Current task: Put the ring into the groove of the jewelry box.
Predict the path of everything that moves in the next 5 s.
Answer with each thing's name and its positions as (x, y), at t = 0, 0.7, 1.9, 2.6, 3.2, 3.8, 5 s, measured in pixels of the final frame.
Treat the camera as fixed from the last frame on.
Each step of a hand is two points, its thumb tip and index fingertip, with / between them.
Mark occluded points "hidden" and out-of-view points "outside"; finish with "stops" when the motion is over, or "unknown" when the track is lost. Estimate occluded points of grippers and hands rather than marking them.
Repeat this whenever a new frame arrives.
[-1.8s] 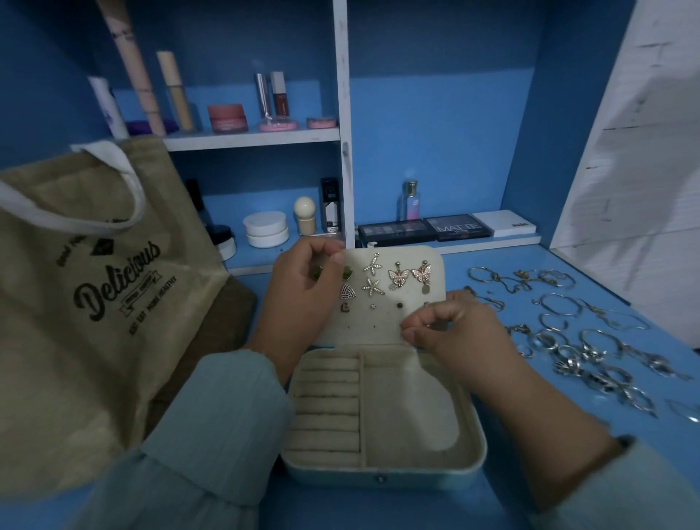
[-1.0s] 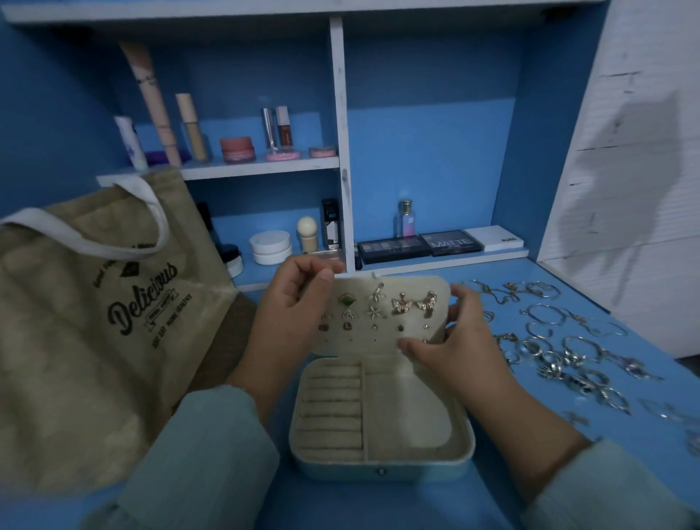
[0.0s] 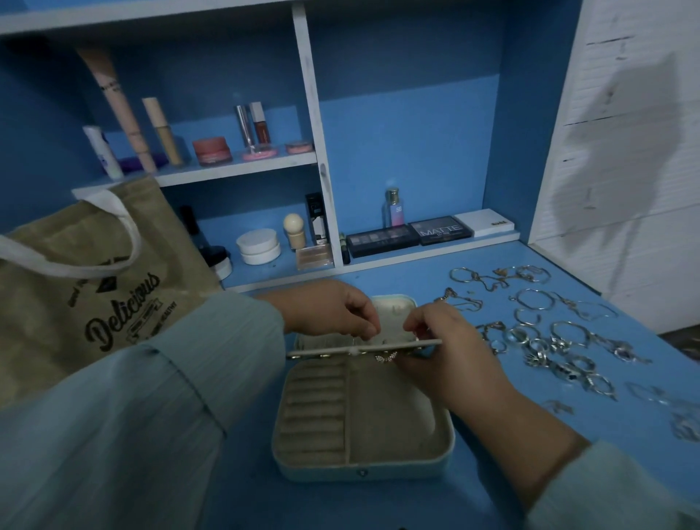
left hand: (378, 331)/(386, 330) (383, 335)/(391, 334) (381, 340)/(390, 339) (383, 345)/(391, 346) (366, 316)/(383, 319) (295, 282)/(310, 311) (302, 318)/(310, 314)
right hand: (393, 350)/(404, 325) (392, 349)/(402, 322) (394, 348)/(402, 320) (393, 346)/(402, 318) (386, 337)/(402, 314) (379, 332)/(401, 287) (402, 319)/(411, 306)

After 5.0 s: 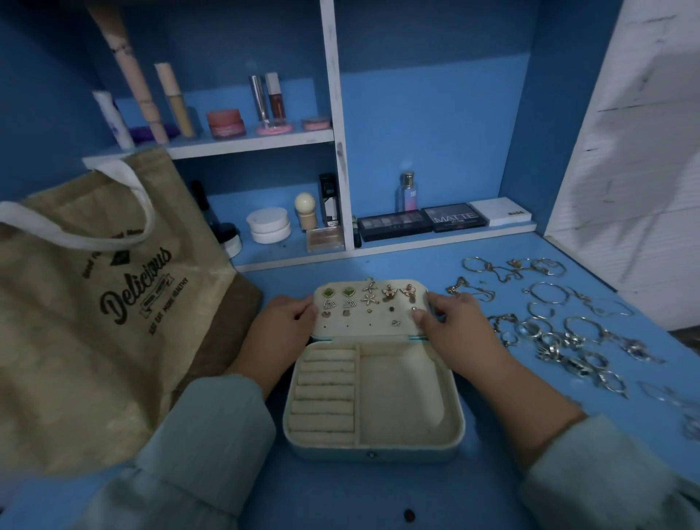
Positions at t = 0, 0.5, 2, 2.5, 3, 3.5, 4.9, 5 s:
small silver stud earring: hidden hidden hidden (522, 287) (526, 287) (440, 287) (370, 327) (370, 325)
left hand: (313, 300)/(320, 297) (412, 287)/(409, 285) (490, 268)/(485, 273) (483, 266)/(480, 272) (444, 250)/(448, 257) (367, 266)/(369, 274) (321, 242)/(328, 241) (319, 241)/(325, 241)
right hand: (414, 306)/(423, 294) (495, 292)/(490, 298) (556, 293)/(543, 289) (526, 279)/(516, 274) (527, 290)/(530, 292) (449, 290)/(437, 288) (368, 327)/(366, 324) (366, 324)/(366, 324)

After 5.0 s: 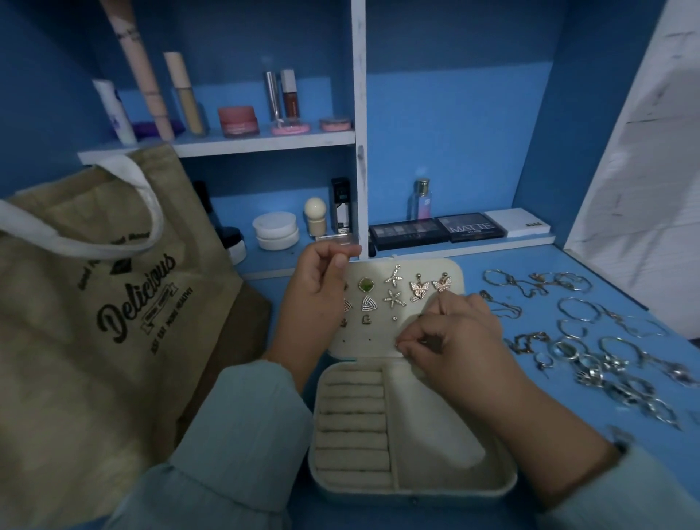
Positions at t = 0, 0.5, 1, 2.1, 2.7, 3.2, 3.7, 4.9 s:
teal jewelry box with hinged earring panel: (399, 388) (399, 390) (397, 389) (398, 393) (402, 397) (404, 400) (400, 408) (404, 409)
left hand: (343, 251)/(352, 252) (339, 255)/(350, 252) (339, 256)/(348, 254) (314, 271)/(331, 275) (335, 288)/(350, 295) (378, 299)/(382, 304) (395, 335)/(395, 338) (393, 338)/(402, 344)
right hand: (393, 343)/(393, 343) (391, 338)/(395, 346) (394, 337)/(413, 324) (399, 344)/(471, 288) (396, 353)/(451, 283) (397, 351)/(457, 295) (397, 348)/(462, 303) (396, 353)/(468, 321)

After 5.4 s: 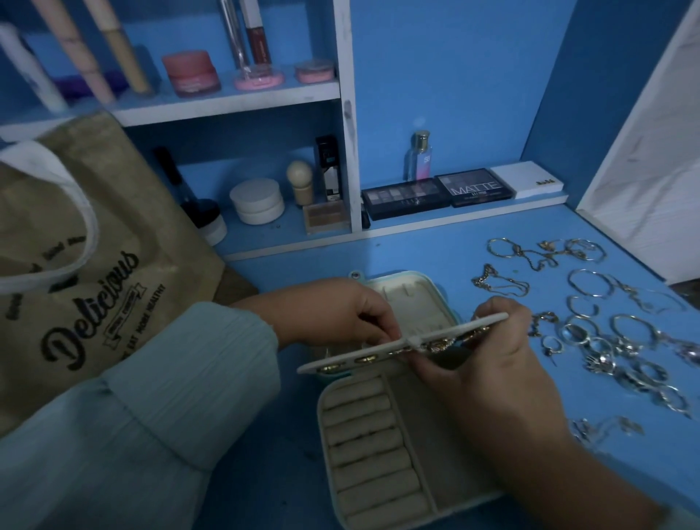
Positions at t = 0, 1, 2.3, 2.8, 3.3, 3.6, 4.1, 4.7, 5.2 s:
teal jewelry box with hinged earring panel: (402, 399) (403, 401) (402, 400) (407, 389) (406, 377) (404, 375) (404, 372) (416, 385) (416, 385)
left hand: (391, 337)/(401, 341) (396, 336)/(401, 337) (402, 358)/(405, 351) (357, 292)/(344, 312) (292, 291)/(309, 306) (303, 318)/(327, 311) (318, 325)/(309, 316) (353, 306)/(345, 291) (509, 313)/(506, 296)
right hand: (395, 354)/(478, 326) (397, 354)/(479, 321) (393, 355)/(478, 318) (398, 348)/(454, 284) (443, 304)/(444, 313) (445, 317)/(439, 325) (428, 331)/(438, 318) (487, 303)/(492, 315) (583, 320)/(568, 308)

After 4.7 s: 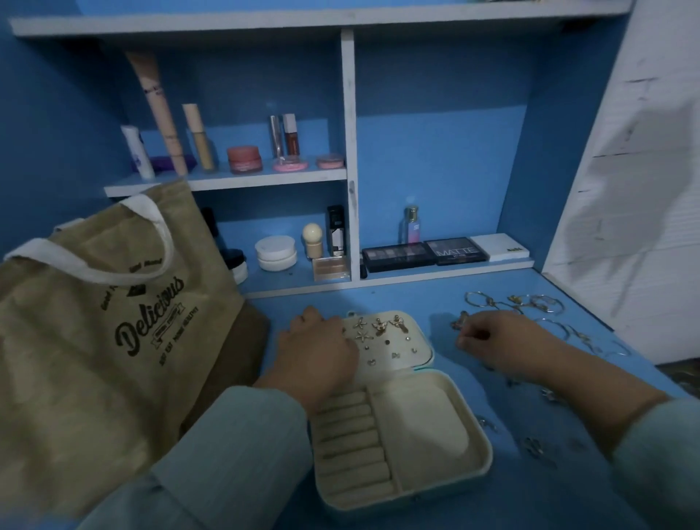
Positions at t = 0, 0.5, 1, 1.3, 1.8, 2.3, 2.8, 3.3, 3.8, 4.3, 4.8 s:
tiny stud earring: hidden hidden hidden (490, 366) (480, 359) (458, 349) (435, 339) (411, 328) (333, 330) (339, 349) (349, 364)
left hand: (346, 331)/(341, 322) (475, 346)/(475, 334) (492, 359)/(492, 357) (497, 360)/(497, 352) (480, 351)/(480, 356) (463, 337)/(462, 343) (467, 332)/(470, 337) (409, 322)/(415, 323) (332, 330)/(333, 322) (335, 349)/(340, 344) (354, 360)/(363, 342)
right hand: (456, 335)/(460, 345) (539, 355)/(528, 346) (521, 360)/(507, 353) (519, 360)/(506, 354) (526, 336)/(515, 335) (490, 310)/(476, 307) (483, 305)/(481, 306) (419, 312)/(416, 314) (384, 316)/(372, 324) (353, 311)/(351, 316) (351, 304)/(350, 310)

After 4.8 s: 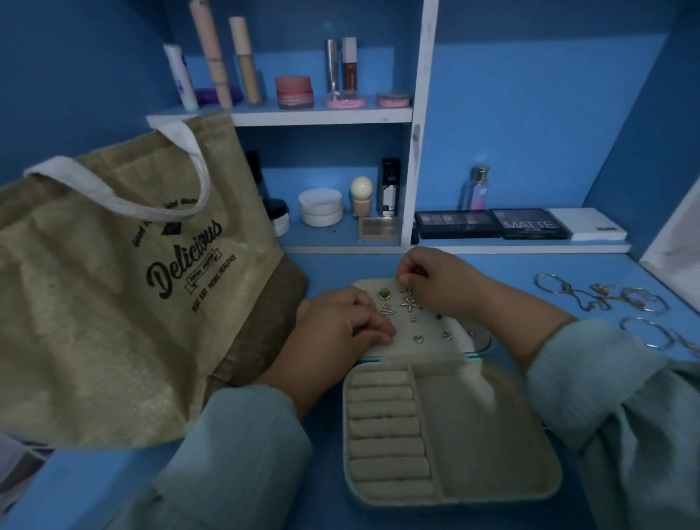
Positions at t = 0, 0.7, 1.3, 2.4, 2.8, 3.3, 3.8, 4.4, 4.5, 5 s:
teal jewelry box with hinged earring panel: (435, 393) (442, 392) (454, 405) (441, 422) (440, 421) (440, 420) (442, 422) (441, 417) stops
left hand: (399, 336)/(411, 316) (397, 331)/(396, 301) (396, 342)/(379, 309) (388, 362)/(378, 361) (385, 364)/(378, 364) (383, 367)/(374, 364) (384, 359)/(378, 357) (387, 359)/(377, 356) (388, 359)/(376, 355) (387, 356)/(377, 348)
right hand: (400, 271)/(399, 278) (408, 257)/(407, 267) (439, 239)/(439, 250) (399, 321)/(400, 331) (390, 331)/(394, 343) (394, 335)/(396, 344) (391, 338)/(395, 345) (393, 336)/(396, 346) (391, 339)/(394, 348) (391, 341)/(392, 350)

